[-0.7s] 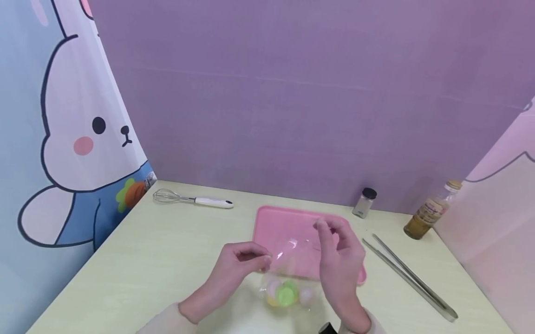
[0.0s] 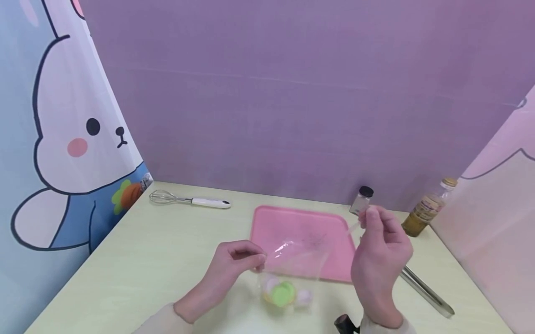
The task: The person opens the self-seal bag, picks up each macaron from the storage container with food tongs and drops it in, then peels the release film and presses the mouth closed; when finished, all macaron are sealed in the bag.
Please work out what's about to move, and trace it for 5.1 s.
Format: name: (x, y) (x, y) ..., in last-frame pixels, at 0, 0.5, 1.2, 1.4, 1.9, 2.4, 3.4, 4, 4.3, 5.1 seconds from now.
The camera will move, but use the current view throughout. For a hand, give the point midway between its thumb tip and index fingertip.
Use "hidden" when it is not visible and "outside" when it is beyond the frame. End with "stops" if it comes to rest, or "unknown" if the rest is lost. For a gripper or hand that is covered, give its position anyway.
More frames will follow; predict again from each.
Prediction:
clear self-seal bag of macarons: (289, 274) (292, 273) (296, 273) (278, 275) (274, 275) (275, 274) (273, 273) (273, 271) (275, 266) (276, 262)
thin release film strip: (343, 237) (353, 245) (373, 232) (390, 243) (360, 261) (368, 287) (357, 296) stops
left hand: (264, 257) (264, 258) (264, 260) (263, 258) (263, 259) (263, 259) (261, 255) (260, 254) (251, 244) (251, 236)
right hand: (367, 207) (391, 205) (420, 204) (425, 203) (371, 226) (376, 262) (309, 239) (289, 234) (305, 238) (307, 240)

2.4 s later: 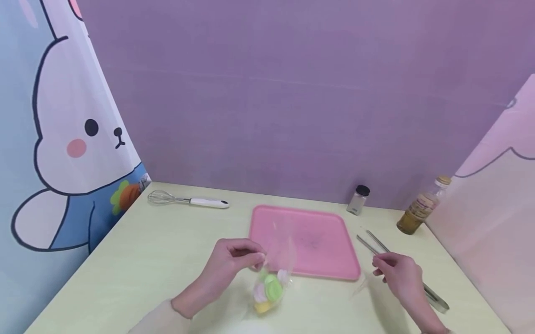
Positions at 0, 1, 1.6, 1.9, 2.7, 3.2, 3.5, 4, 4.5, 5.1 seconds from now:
clear self-seal bag of macarons: (274, 272) (273, 270) (272, 269) (274, 264) (275, 260) (276, 263) stops
left hand: (263, 256) (261, 253) (260, 252) (250, 242) (251, 235) (251, 236) (248, 237) (247, 240) (248, 240) (252, 241)
right hand: (373, 259) (307, 237) (287, 232) (303, 236) (305, 238) (309, 241) (310, 241) (311, 245) (312, 246) (306, 245)

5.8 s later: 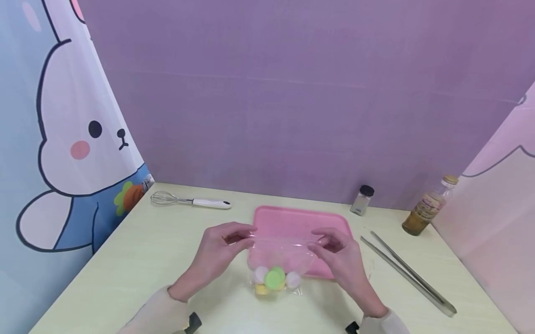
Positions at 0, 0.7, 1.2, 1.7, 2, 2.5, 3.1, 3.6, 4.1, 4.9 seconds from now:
clear self-seal bag of macarons: (278, 266) (279, 266) (279, 268) (281, 268) (283, 269) (283, 269) (282, 265) (275, 264) (275, 264) (228, 258)
left hand: (254, 238) (264, 243) (274, 250) (273, 253) (274, 254) (272, 251) (257, 244) (253, 248) (247, 248) (200, 234)
right hand: (309, 242) (296, 247) (281, 251) (300, 256) (308, 256) (307, 257) (321, 249) (298, 254) (300, 250) (255, 245)

